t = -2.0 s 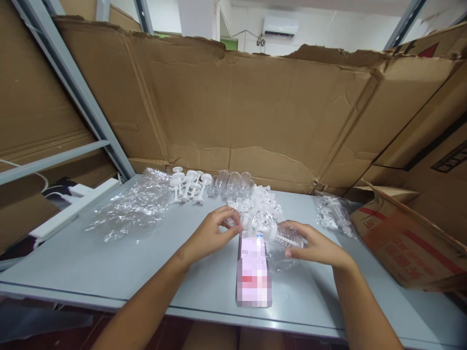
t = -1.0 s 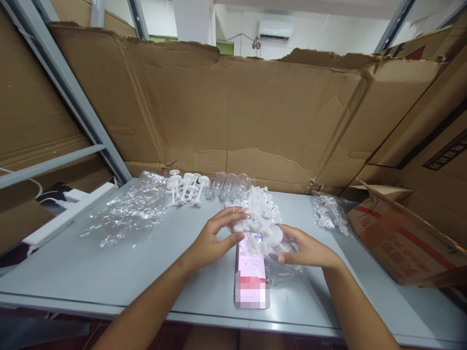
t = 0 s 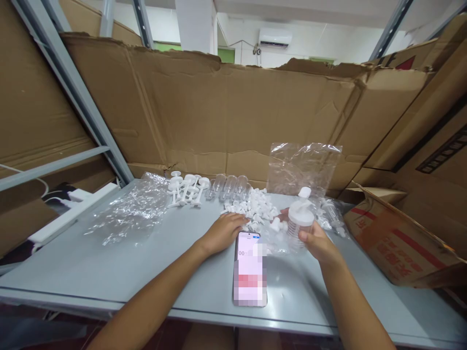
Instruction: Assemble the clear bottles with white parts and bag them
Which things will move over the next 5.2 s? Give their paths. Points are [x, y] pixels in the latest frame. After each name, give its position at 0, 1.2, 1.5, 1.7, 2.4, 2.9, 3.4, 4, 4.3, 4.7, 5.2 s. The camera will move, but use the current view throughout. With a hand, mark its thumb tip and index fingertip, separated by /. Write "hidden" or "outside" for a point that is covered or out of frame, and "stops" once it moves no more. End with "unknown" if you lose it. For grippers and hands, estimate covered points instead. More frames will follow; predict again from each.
clear bag with bottle and white parts: [299, 209] [285, 234] [277, 244] [280, 239] [282, 233] [282, 232] [282, 234] [276, 246] [273, 247] [275, 242] [294, 205]
small white nozzle: hidden [220, 200] [228, 208] hidden hidden hidden hidden hidden hidden hidden hidden
left hand: [242, 226]/[250, 221] [220, 204]/[222, 197] [227, 210]/[229, 203] [220, 203]/[224, 191] [239, 222]/[244, 216] [235, 224]/[241, 223] [231, 218]/[231, 215] [230, 213]/[235, 203] [238, 209]/[242, 190] [221, 197]/[231, 186] [224, 221]/[232, 217]
right hand: [299, 234]/[284, 213] [292, 245]/[278, 234] [287, 260]/[272, 250] [287, 253]/[273, 242] [288, 245]/[274, 231] [287, 244]/[273, 230] [286, 246]/[272, 233] [285, 262]/[274, 250] [283, 262]/[273, 252] [283, 257]/[270, 245] [294, 220]/[287, 210]

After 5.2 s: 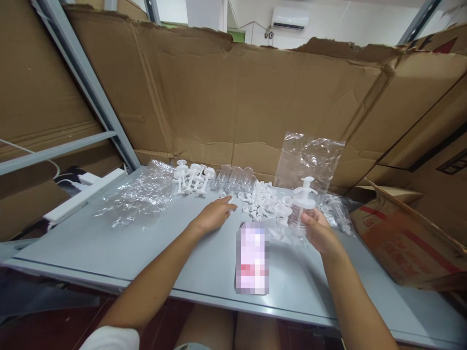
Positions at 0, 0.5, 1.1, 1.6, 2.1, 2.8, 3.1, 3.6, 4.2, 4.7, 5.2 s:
clear bag with bottle and white parts: [302, 199] [290, 202] [289, 203] [288, 204] [280, 214] [277, 240] [274, 237] [271, 230] [266, 234] [255, 244] [256, 253]
left hand: [228, 212]/[236, 208] [237, 211]/[244, 208] [243, 213]/[249, 210] [244, 214]/[253, 210] [241, 201]/[245, 200] [236, 204]/[242, 202] [230, 200]/[238, 194] [249, 210]/[254, 211] [243, 202]/[251, 211] [248, 207]/[252, 212] [250, 212]/[251, 219]
right hand: [301, 214]/[294, 204] [291, 213]/[287, 210] [290, 214]/[285, 210] [289, 214]/[284, 210] [285, 221]/[280, 218] [282, 249]/[271, 241] [281, 246]/[271, 238] [281, 237]/[276, 233] [274, 229]/[266, 223] [276, 216]/[268, 214] [273, 216]/[268, 213]

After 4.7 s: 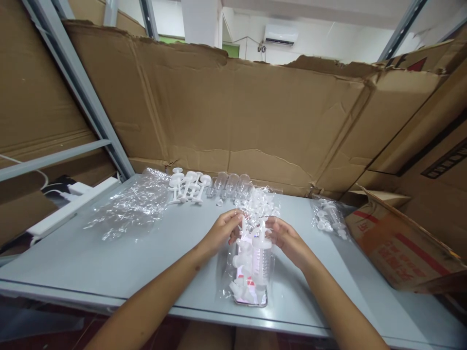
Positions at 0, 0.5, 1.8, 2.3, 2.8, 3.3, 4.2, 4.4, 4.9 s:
clear bag with bottle and white parts: [252, 253] [253, 262] [253, 272] [249, 274] [249, 273] [249, 265] [249, 263] [248, 261] [250, 259]
left hand: [245, 215]/[248, 219] [247, 220]/[248, 227] [258, 227]/[256, 229] [256, 226]/[256, 226] [248, 225]/[248, 227] [238, 218]/[244, 215] [234, 217]/[239, 222] [233, 218]/[237, 224] [242, 222]/[236, 222]
right hand: [273, 223]/[264, 221] [270, 223]/[264, 220] [266, 228]/[265, 226] [266, 227]/[264, 227] [272, 228]/[262, 223] [277, 224]/[268, 218] [283, 226]/[276, 227] [284, 226]/[275, 228] [278, 219]/[273, 205]

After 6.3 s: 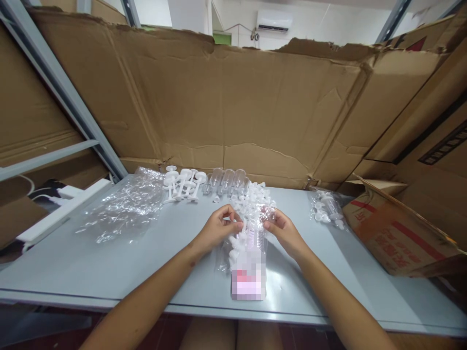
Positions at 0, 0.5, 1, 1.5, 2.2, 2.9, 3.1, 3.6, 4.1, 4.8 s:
clear bag with bottle and white parts: [244, 242] [244, 240] [245, 241] [246, 242] [244, 244] [248, 252] [252, 255] [258, 242] [257, 235] [264, 233]
left hand: [243, 223]/[231, 222] [241, 216]/[229, 208] [239, 212]/[231, 202] [238, 218]/[239, 200] [249, 227]/[238, 204] [248, 237]/[244, 215] [247, 235]/[249, 220] [241, 222]/[249, 216] [241, 216]/[244, 211] [243, 222]/[247, 213]
right hand: [265, 222]/[261, 210] [266, 225]/[258, 220] [268, 225]/[259, 217] [262, 230]/[255, 222] unknown

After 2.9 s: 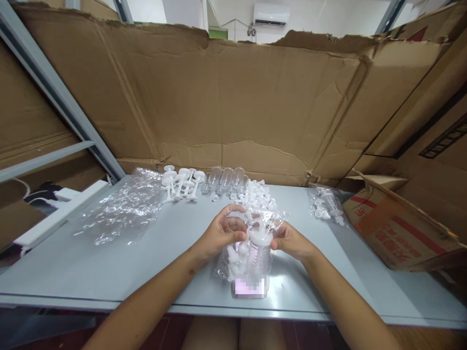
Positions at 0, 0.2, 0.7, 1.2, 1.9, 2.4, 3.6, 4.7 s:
clear bag with bottle and white parts: [248, 251] [252, 254] [258, 241] [257, 234] [264, 232] [258, 236] [301, 185] [317, 200]
left hand: [247, 236]/[244, 214] [246, 234]/[248, 218] [240, 221]/[249, 215] [241, 215]/[244, 209] [243, 221]/[247, 212] [241, 216]/[237, 225] [216, 199]/[215, 190] [168, 214]/[167, 200]
right hand: [272, 244]/[253, 231] [281, 245]/[255, 233] [278, 219]/[266, 220] [275, 209]/[264, 206] [279, 208]/[268, 204] [275, 209]/[265, 210] [303, 195]/[304, 194] [322, 202]/[335, 204]

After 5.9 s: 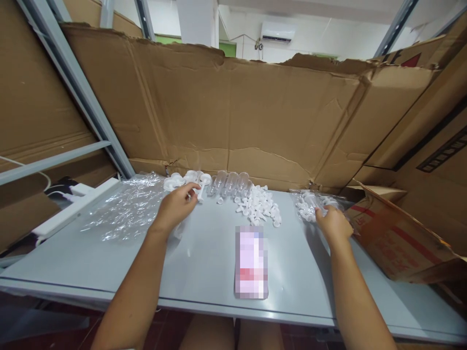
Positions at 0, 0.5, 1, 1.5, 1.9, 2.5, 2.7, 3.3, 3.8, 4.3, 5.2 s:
empty clear plastic bag: [179, 204] [199, 198] [200, 203] stops
clear ribbed bottle: [232, 186] [232, 186] [233, 184] [230, 179] [267, 209] [284, 204] [278, 206] [275, 208] [268, 212] stops
left hand: [196, 196]/[200, 190] [225, 202]/[228, 198] [236, 194]/[236, 190] [229, 188]/[228, 181] [252, 215]/[254, 206] [253, 226]/[256, 226] [252, 227]/[249, 228] [248, 219]/[249, 218] [246, 213]/[249, 213] [249, 216]/[249, 208] [247, 211]/[248, 207]
right hand: [318, 208]/[325, 208] [316, 208]/[321, 208] [315, 208]/[320, 208] [315, 208]/[320, 207] [280, 214]/[278, 196] [289, 206]/[292, 196] [284, 208]/[287, 198] [280, 211]/[282, 200] [276, 217]/[279, 205] [276, 220]/[279, 206] [275, 221]/[277, 207]

